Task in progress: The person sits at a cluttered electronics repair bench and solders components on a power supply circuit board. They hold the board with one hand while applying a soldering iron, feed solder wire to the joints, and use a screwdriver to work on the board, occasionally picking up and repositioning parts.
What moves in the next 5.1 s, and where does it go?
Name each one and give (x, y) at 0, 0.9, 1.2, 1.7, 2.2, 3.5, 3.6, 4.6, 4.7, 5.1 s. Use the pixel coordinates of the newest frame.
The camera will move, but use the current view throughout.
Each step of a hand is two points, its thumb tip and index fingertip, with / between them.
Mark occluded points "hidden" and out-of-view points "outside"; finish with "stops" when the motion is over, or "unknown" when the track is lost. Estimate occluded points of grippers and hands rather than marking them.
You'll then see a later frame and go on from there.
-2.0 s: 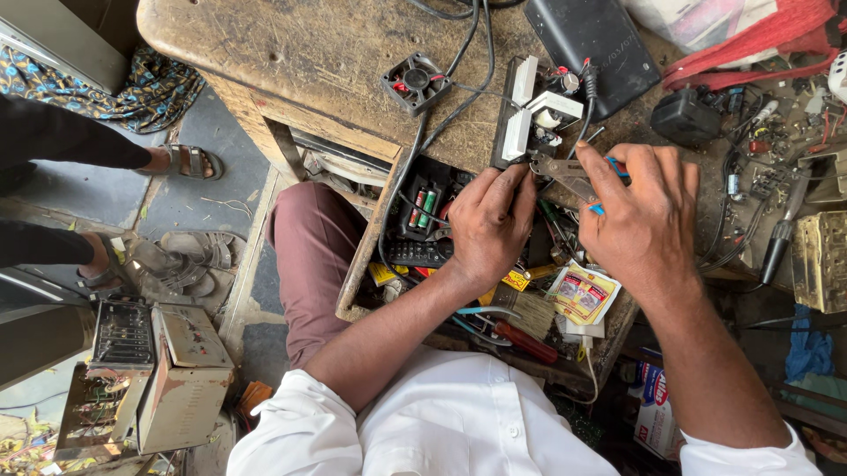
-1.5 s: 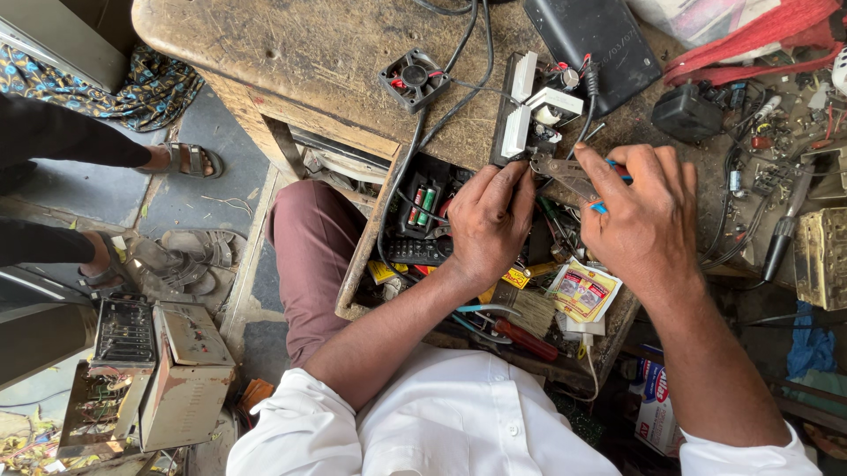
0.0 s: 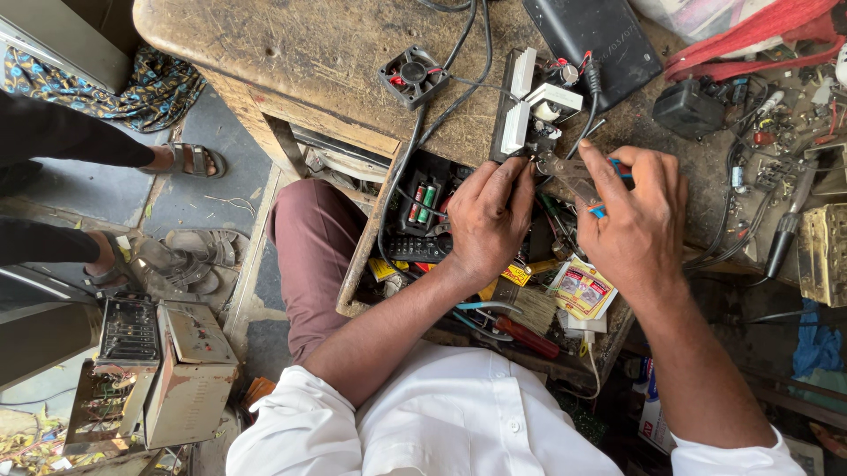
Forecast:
wire cutter with blue and red handles: (586, 182) (582, 185) (580, 185) (580, 185) (581, 186) (626, 232) (627, 230) (589, 172) stops
right hand: (584, 203)/(583, 145) (576, 200)/(576, 154) (578, 202)/(576, 154) (577, 200)/(575, 154) (576, 198)/(575, 160) (622, 239)/(602, 209) (616, 249)/(604, 212) (603, 196)/(586, 147) stops

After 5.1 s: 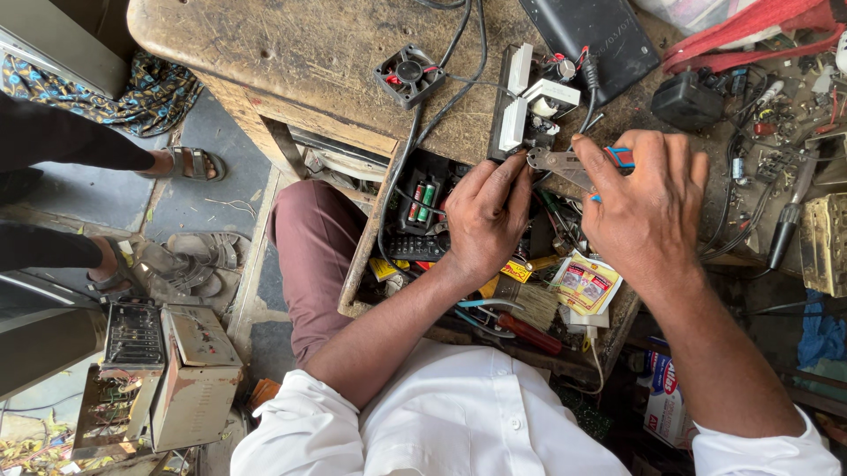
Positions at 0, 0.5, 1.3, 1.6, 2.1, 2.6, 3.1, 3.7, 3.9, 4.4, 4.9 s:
wire cutter with blue and red handles: (584, 167) (584, 168) (635, 188) (622, 211) (555, 266) (536, 278) (534, 272) stops
black power cord: (405, 152) (405, 153) (407, 153) (409, 152) (408, 152) (407, 164) (407, 164) (415, 149) (419, 147) (391, 207) (345, 199)
small blue solder wire spool: hidden hidden hidden hidden hidden (502, 253) (556, 280) (574, 261) stops
left hand: (528, 173)/(523, 154) (527, 173)/(524, 155) (529, 169)/(525, 154) (531, 172)/(525, 156) (510, 170)/(508, 161) (500, 243)/(486, 197) (521, 289)/(498, 232) (418, 157)/(388, 126) (416, 146)/(383, 114) (398, 222)/(375, 194) (352, 196)/(339, 178)
right hand: (598, 191)/(581, 146) (601, 191)/(581, 150) (612, 185)/(618, 156) (619, 226)/(615, 175) (563, 287)/(555, 240) (508, 299)/(545, 252) (547, 286)/(569, 265) (557, 272)/(588, 251) (558, 270)/(586, 249) (549, 277)/(565, 262) (518, 307)/(526, 274)

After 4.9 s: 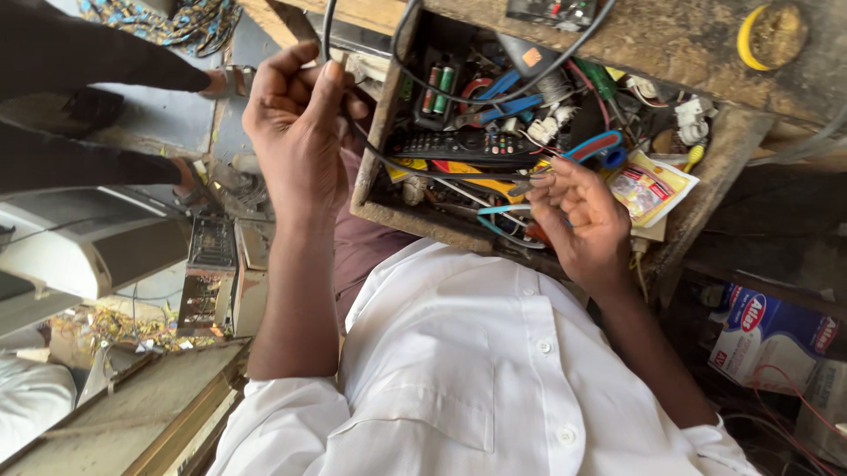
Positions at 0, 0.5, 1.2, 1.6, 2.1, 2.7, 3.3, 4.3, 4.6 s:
black power cord: (331, 73) (351, 50) (372, 75) (376, 54) (385, 45) stops
round yellow flux tin: (772, 37) (772, 37) (772, 37) (770, 37) (628, 129) (575, 145) (568, 143) (568, 138) (561, 143)
left hand: (331, 64)/(318, 44) (402, 103)/(342, 59) (487, 207)/(497, 193) (513, 158)/(519, 134) (547, 143)/(545, 128) (546, 147)/(541, 137) (539, 142)/(533, 135) (535, 147)/(532, 139) (530, 145)/(527, 139)
right hand: (539, 206)/(552, 167) (549, 185)/(551, 179) (616, 168)/(636, 156) (728, 71)/(818, 40) (606, 155)/(685, 101) (566, 171)/(620, 114) (559, 168)/(605, 113) (562, 161)/(609, 111) (561, 164)/(591, 117)

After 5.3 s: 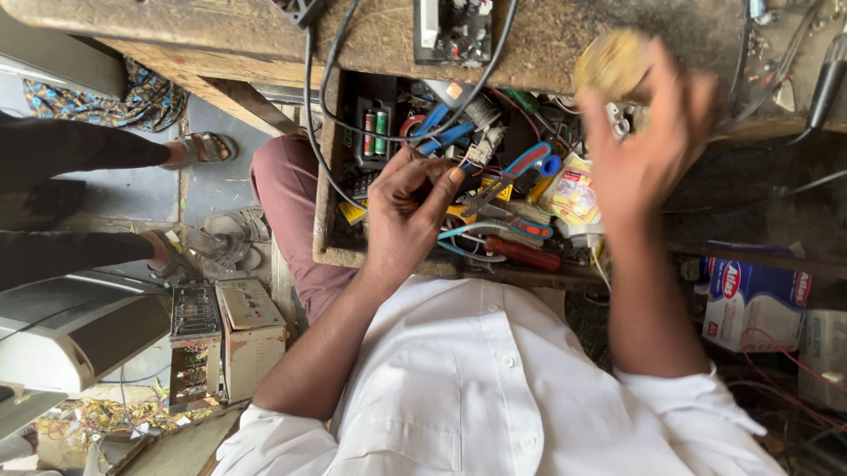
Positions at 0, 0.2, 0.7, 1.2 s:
black power cord: (310, 112) (309, 107) (314, 72) (333, 37)
round yellow flux tin: (614, 63) (642, 38) stops
small blue solder wire spool: (549, 165) (549, 165) (619, 129) (696, 90)
left hand: (459, 175)/(455, 172) (457, 173)/(453, 168) (511, 147)/(507, 135) (557, 127)/(557, 108)
right hand: (586, 94)/(654, 39) (616, 98)/(664, 57) (543, 170)/(561, 145) (625, 127)/(662, 99)

